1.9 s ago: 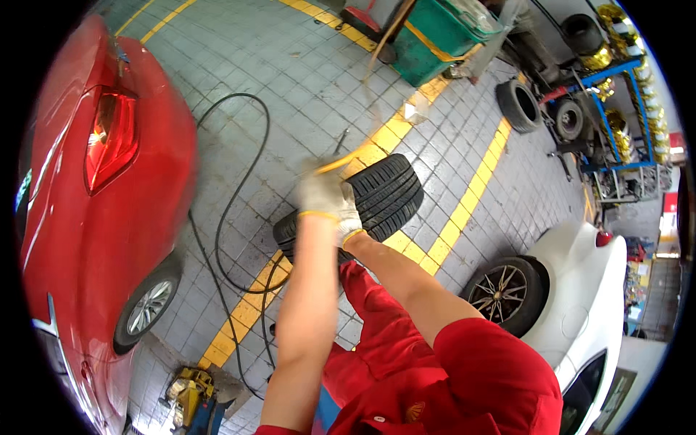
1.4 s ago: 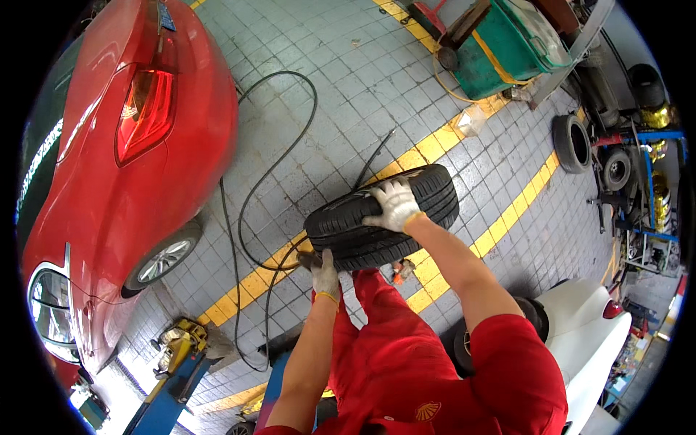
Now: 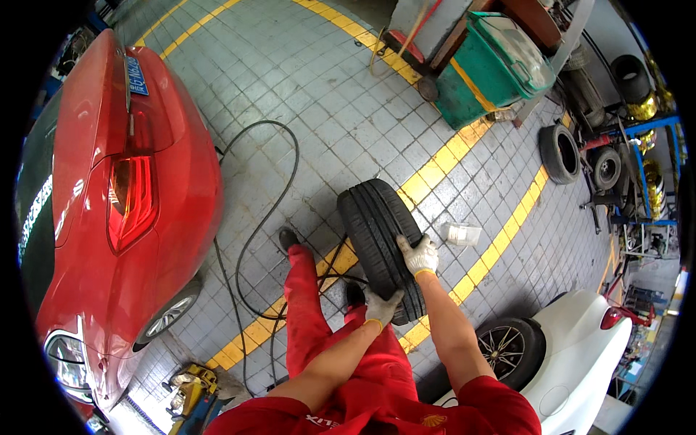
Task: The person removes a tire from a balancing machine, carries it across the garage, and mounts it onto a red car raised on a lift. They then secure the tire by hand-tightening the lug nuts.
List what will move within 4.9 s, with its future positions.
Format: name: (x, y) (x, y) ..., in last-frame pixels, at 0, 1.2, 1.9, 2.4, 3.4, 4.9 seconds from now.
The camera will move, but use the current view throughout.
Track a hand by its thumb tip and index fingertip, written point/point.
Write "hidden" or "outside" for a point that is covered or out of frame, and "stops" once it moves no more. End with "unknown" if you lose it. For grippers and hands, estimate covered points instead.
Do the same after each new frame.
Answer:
black tire on Honda alloy wheel: (383, 250) (337, 102) (310, 48) (293, 14) outside outside
left hand: (401, 293)/(370, 282) (297, 94)/(282, 103) (275, 30)/(272, 47) (189, 44)/(186, 57) (151, 14)/(149, 22) unknown
right hand: (399, 238)/(429, 237) (370, 73)/(381, 91) (335, 19)/(342, 27) outside/(326, 1) outside outside

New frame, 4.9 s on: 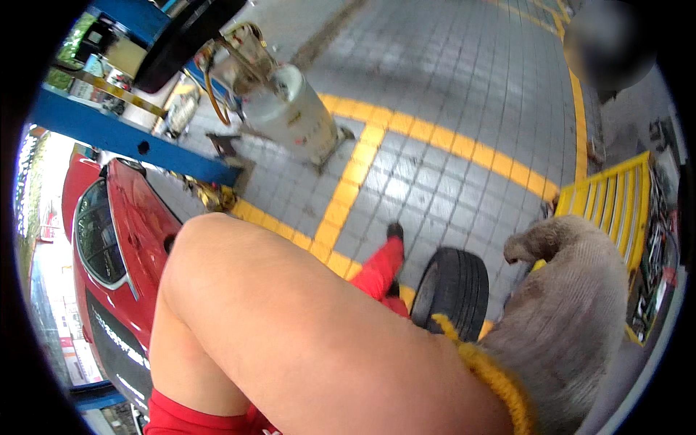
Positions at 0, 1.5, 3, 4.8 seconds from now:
black tire on Honda alloy wheel: (451, 296) (468, 152) (457, 83) (465, 67)
left hand: (516, 333)/(516, 314) (438, 122)/(432, 128) (406, 72)/(400, 83) unknown
right hand: (482, 295)/(484, 303) (503, 155)/(500, 161) (480, 92)/(476, 106) (506, 60)/(503, 73)

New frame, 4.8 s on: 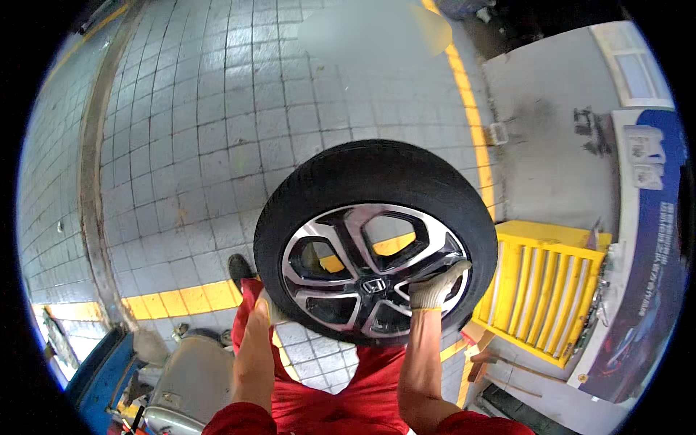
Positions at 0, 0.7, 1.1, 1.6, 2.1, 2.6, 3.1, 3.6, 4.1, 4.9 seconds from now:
black tire on Honda alloy wheel: (375, 256) outside hidden hidden hidden hidden hidden hidden hidden hidden
right hand: (471, 261)/(447, 244) (592, 391)/(602, 342) unknown

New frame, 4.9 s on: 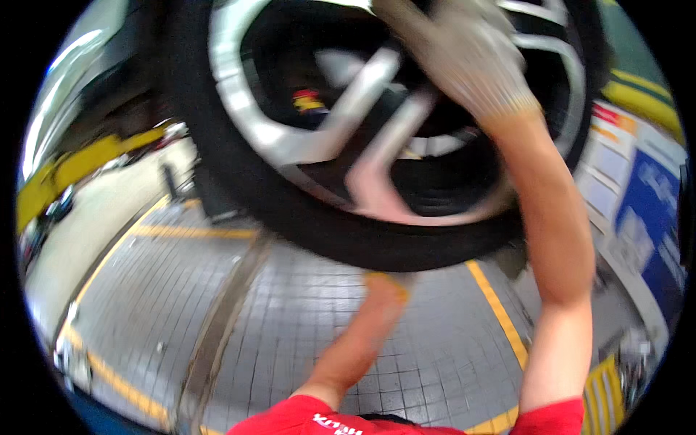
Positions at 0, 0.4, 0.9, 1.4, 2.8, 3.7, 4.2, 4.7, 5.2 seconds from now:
black tire on Honda alloy wheel: (391, 98) (387, 103) (380, 106) (401, 130) (399, 143) stops
left hand: (369, 242)/(387, 228) (365, 238)/(380, 226) (309, 232)/(336, 208) (239, 248)/(275, 217) (48, 168)/(93, 138) unknown
right hand: outside (393, 16)/outside outside outside (205, 428)/(218, 414) (482, 383)/(484, 377) (475, 373)/(474, 368) (470, 373)/(468, 366) (402, 405)/(373, 390)

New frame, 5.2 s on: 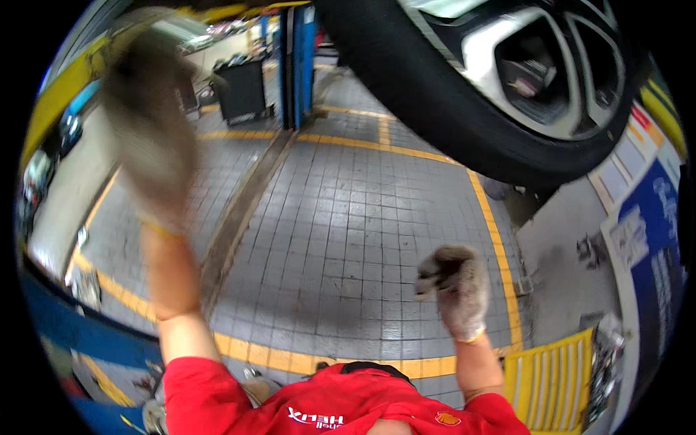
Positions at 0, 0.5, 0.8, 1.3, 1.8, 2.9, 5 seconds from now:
black tire on Honda alloy wheel: (500, 71) (500, 71) (500, 71) (512, 21) (497, 27) (515, 15) (482, 47)
handful of metal lug nuts: hidden hidden (442, 291) hidden hidden (629, 115) hidden
left hand: (243, 142)/(217, 80) (401, 311)/(402, 296) (421, 300)/(420, 269) outside outside (551, 104)/(576, 80) (561, 101)/(576, 81)
right hand: (471, 261)/(440, 251) (419, 283)/(389, 290) (457, 270)/(443, 276) (630, 100)/(620, 101) (619, 88)/(608, 90) (627, 113)/(633, 106) unknown

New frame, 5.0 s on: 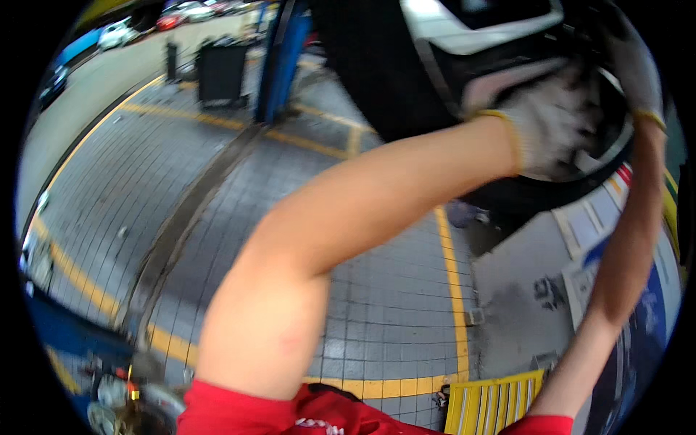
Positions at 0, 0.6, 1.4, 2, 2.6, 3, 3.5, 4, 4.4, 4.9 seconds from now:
black tire on Honda alloy wheel: (489, 76) (513, 46) (511, 47) (513, 53) (501, 58) (484, 47) (470, 38) (478, 36) (476, 32) (485, 32)
left hand: (568, 158)/(589, 138) (563, 160)/(588, 137) (564, 161)/(588, 136) (558, 172)/(576, 152) (555, 175)/(565, 160) (559, 173)/(558, 160) (560, 178)/(565, 158) (559, 179)/(567, 161) (558, 174)/(566, 159) (556, 171)/(565, 158)

